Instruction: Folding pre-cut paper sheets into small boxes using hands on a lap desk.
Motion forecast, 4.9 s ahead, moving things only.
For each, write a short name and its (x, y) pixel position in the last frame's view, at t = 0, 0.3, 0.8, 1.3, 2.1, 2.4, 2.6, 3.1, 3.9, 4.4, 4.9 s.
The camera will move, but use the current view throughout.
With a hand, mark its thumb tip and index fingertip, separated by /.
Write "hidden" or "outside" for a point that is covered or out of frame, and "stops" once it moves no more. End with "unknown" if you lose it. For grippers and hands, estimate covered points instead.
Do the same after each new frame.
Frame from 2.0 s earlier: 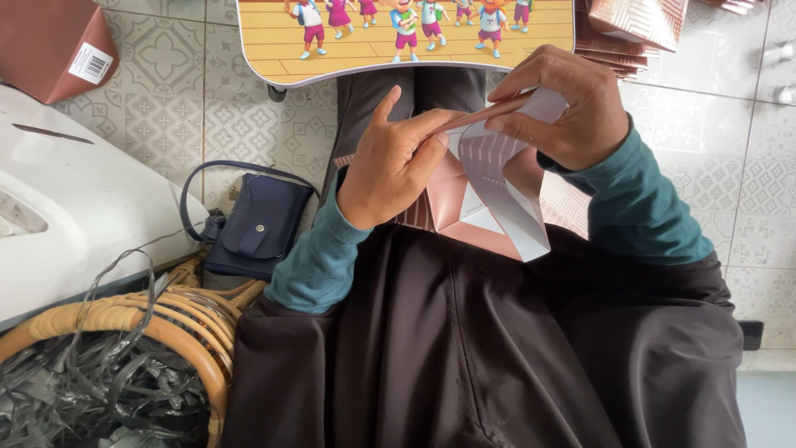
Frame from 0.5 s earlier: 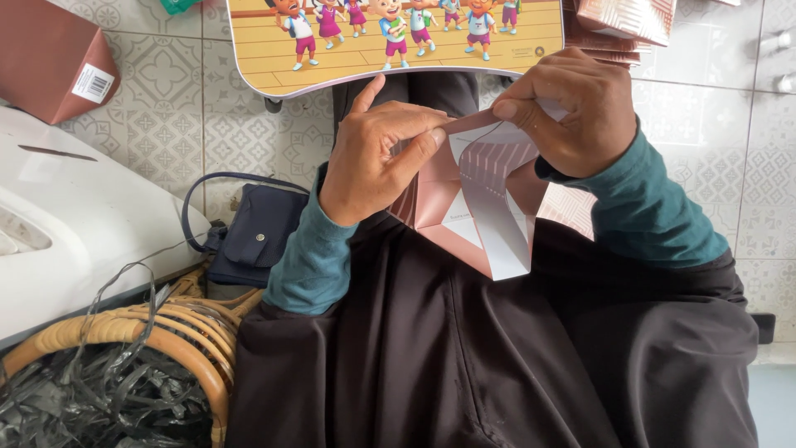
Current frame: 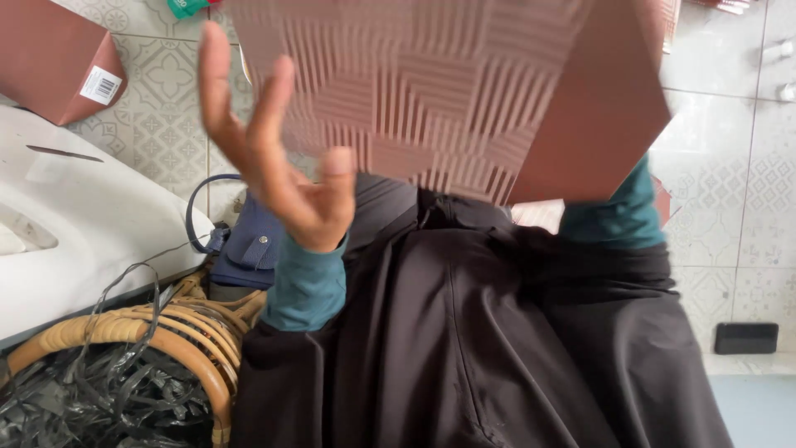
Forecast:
rose-gold patterned paper sheet: (448, 93) (460, 39) (433, 25) (415, 14) (417, 22) (419, 23) (421, 22) (421, 23) (427, 22) (426, 34) (426, 35)
left hand: (352, 148)/(290, 60) (423, 106)/(367, 31) (368, 58)/(375, 6) (355, 53)/(356, 18) (357, 51)/(362, 27) (362, 41)/(365, 29) (361, 41)/(371, 27) (373, 47)/(371, 25) (401, 48)/(388, 2) (413, 67)/(389, 20) (412, 81)/(392, 34)
right hand: outside/(566, 8) (496, 67)/(499, 59) (492, 59)/(537, 5) (467, 52)/(473, 15) (469, 41)/(469, 27) (464, 42)/(467, 27) (462, 40)/(466, 21) (487, 42)/(474, 20) (467, 6)/(465, 3) (467, 48)/(462, 15) (460, 60)/(453, 26)

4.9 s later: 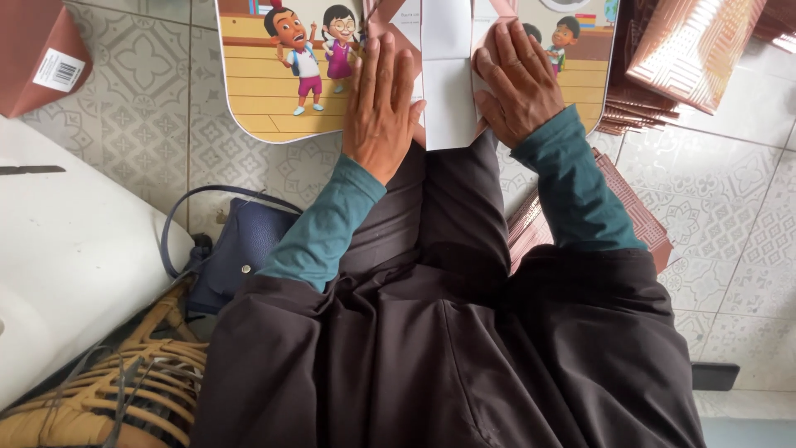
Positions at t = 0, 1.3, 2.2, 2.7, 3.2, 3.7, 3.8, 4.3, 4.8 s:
rose-gold patterned paper sheet: (445, 56) (451, 51) (442, 46) (441, 19) (434, 27) (445, 50) (444, 48) (448, 41) (432, 32)
left hand: (422, 100)/(407, 51) (405, 27)/outside (434, 114)/(424, 53) (434, 106)/(430, 73) (432, 104)/(427, 75) (448, 151)/(443, 80) (443, 155)/(449, 82) (434, 138)/(445, 88) (487, 92)/(493, 55)

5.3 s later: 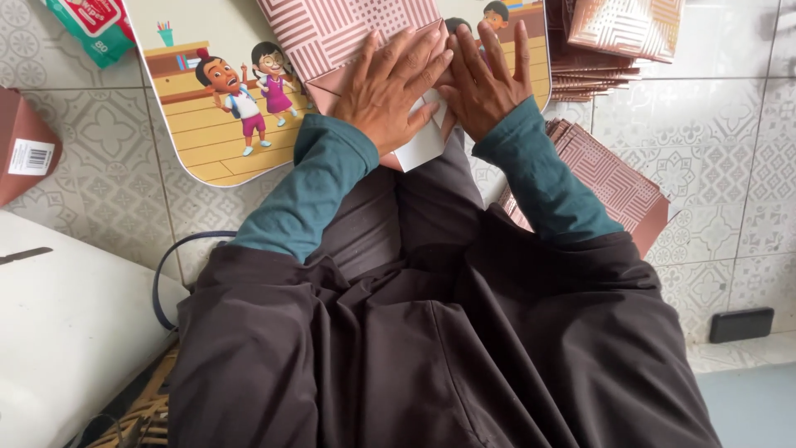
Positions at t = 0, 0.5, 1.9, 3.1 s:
rose-gold patterned paper sheet: (361, 44) (369, 57) (405, 76) (384, 69)
left hand: (435, 102)/(444, 47) (436, 99)/(449, 48) (409, 95)/(412, 75) (384, 100)/(395, 66)
right hand: (436, 81)/(450, 36) (464, 123)/(464, 86) (446, 127)/(439, 106) (439, 88)/(435, 59)

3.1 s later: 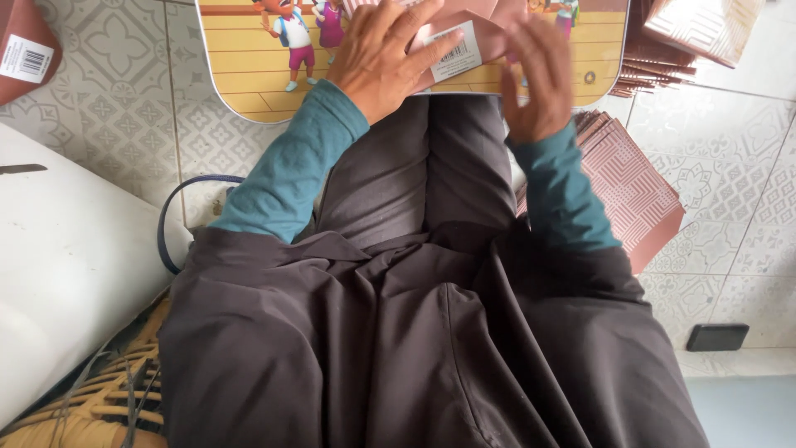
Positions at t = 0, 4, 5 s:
right hand: (496, 63)/(503, 30) (459, 98)/(454, 90) (447, 52)/outside

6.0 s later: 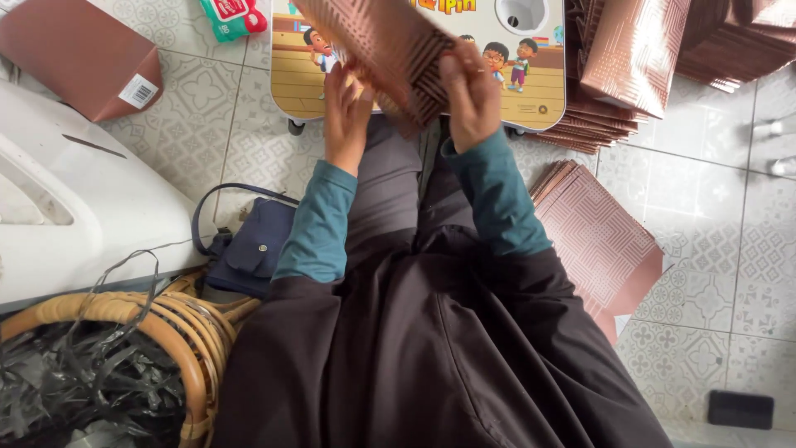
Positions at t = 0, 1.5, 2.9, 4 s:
rose-gold patterned paper sheet: (386, 52) (629, 62) hidden hidden
left hand: (367, 94)/(340, 60) (595, 40)/(595, 10) (593, 99)/(564, 58) (506, 254)/(526, 215)

